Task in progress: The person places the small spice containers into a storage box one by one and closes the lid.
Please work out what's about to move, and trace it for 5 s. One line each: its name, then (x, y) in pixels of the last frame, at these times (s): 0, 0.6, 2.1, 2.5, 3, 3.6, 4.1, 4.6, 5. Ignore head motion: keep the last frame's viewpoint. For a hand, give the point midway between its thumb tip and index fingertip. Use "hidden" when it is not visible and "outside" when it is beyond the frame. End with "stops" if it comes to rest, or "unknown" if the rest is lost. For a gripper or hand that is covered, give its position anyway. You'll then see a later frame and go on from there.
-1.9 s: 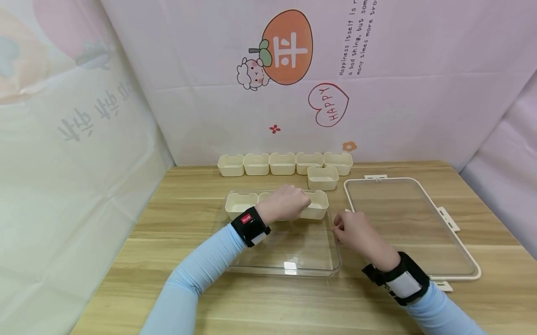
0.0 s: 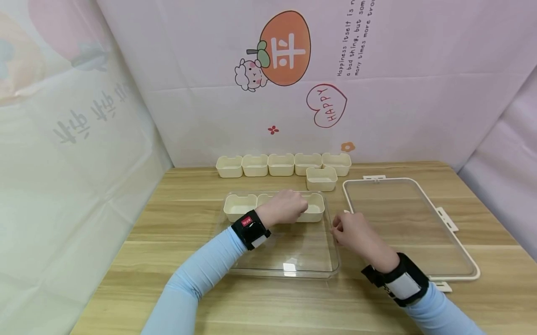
left hand: (302, 212) (301, 211) (301, 208) (311, 199) (316, 182) (317, 173) (319, 178) stops

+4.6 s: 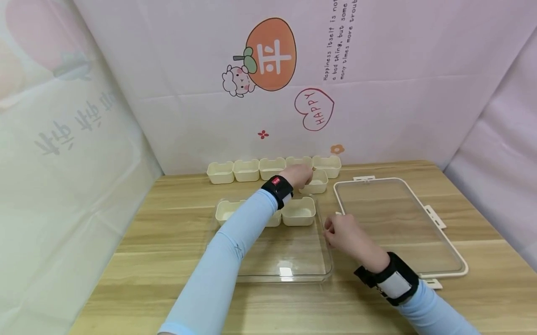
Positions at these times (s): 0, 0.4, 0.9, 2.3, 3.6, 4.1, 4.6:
small cream spice container: (314, 182) (313, 182) (315, 183) (291, 174) (265, 200) (257, 209) (246, 221)
left hand: (307, 183) (307, 183) (310, 180) (277, 177) (252, 210) (241, 219) (234, 232)

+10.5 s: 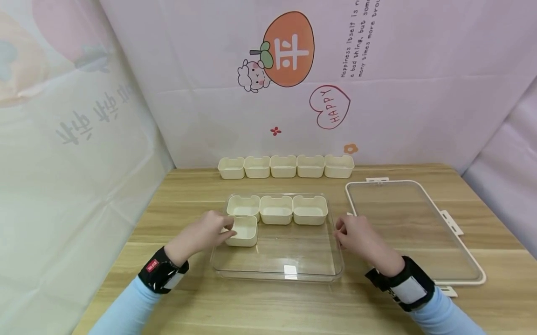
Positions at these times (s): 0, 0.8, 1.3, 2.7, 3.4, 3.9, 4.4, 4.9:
left hand: (238, 234) (234, 188) (234, 175) (232, 172) (232, 172) (231, 170) (230, 170) (234, 172)

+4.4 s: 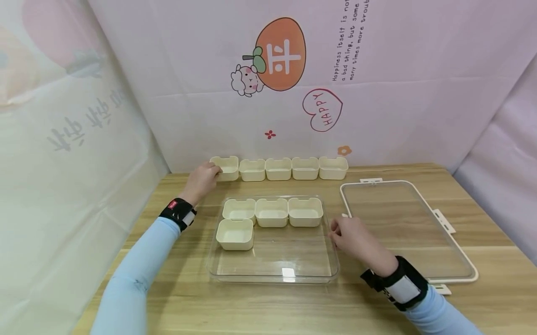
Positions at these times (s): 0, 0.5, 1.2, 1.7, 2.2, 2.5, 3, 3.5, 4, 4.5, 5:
small cream spice container: (224, 168) (228, 169) (236, 173) (244, 177) (252, 184) (255, 188) (263, 197) (270, 205) (278, 213) (280, 224) (280, 228)
left hand: (225, 173) (229, 176) (235, 180) (243, 184) (251, 191) (254, 196) (260, 204) (267, 211) (275, 218) (276, 227) (275, 231)

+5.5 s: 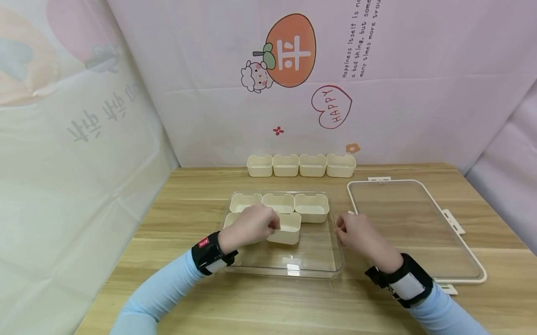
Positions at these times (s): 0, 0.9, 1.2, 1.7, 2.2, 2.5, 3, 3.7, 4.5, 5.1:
left hand: (280, 231) (271, 233) (271, 233) (271, 235) (271, 234) (272, 235) (273, 235) (277, 195) (267, 164) (263, 162)

